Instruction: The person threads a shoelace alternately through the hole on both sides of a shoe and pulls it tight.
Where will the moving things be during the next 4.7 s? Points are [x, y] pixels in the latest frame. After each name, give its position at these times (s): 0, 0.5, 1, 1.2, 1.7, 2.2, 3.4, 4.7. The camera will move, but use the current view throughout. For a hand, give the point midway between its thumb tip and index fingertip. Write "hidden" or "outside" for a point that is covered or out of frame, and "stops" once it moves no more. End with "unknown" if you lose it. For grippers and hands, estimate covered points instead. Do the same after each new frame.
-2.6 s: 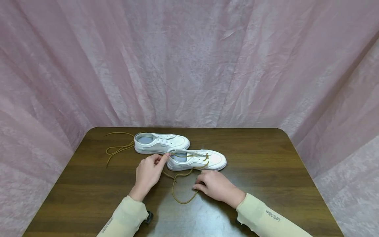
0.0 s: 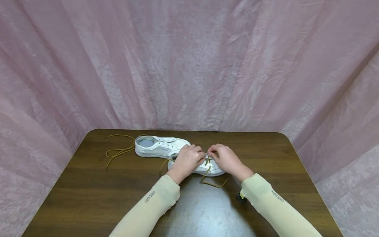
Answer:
left hand: [202, 157] [202, 155] [200, 158] [200, 158] [199, 156] [199, 159] [191, 142] [182, 154]
right hand: [206, 154] [205, 154] [204, 155] [204, 155] [212, 154] [207, 155] [217, 158] [214, 164]

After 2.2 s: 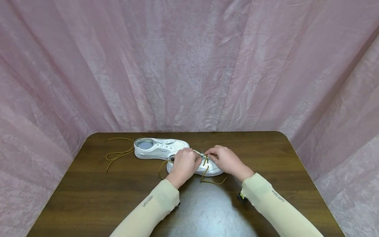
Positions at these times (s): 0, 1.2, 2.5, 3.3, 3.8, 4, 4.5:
left hand: [197, 160] [188, 142] [179, 154] [165, 141] [153, 138] [149, 137] [156, 141]
right hand: [205, 155] [215, 158] [212, 164] stops

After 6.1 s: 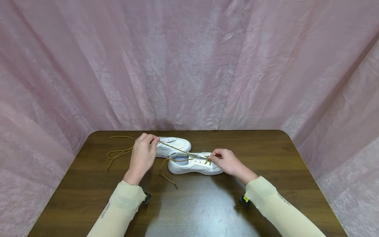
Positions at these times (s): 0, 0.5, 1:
yellow-brown shoelace: [207, 159] [189, 155] [206, 156]
left hand: [158, 139] [184, 142] [176, 142]
right hand: [208, 158] [190, 155] [219, 131]

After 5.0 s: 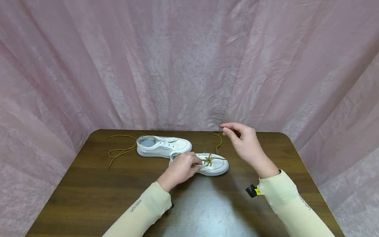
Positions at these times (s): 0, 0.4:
right hand: [221, 127] [241, 113]

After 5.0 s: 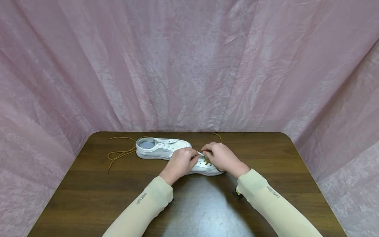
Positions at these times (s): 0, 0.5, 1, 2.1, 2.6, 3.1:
left hand: [196, 156] [195, 147] [189, 154] [173, 142] [171, 146] [167, 157]
right hand: [201, 152] [205, 152] [211, 155] [212, 166] [211, 164] [216, 147]

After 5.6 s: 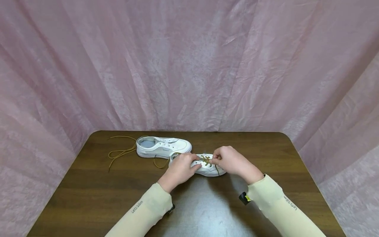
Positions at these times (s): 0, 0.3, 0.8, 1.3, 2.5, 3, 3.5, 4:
right hand: [210, 162] [207, 148] [201, 163] [204, 164] [204, 170] [205, 169] [204, 169] [201, 169]

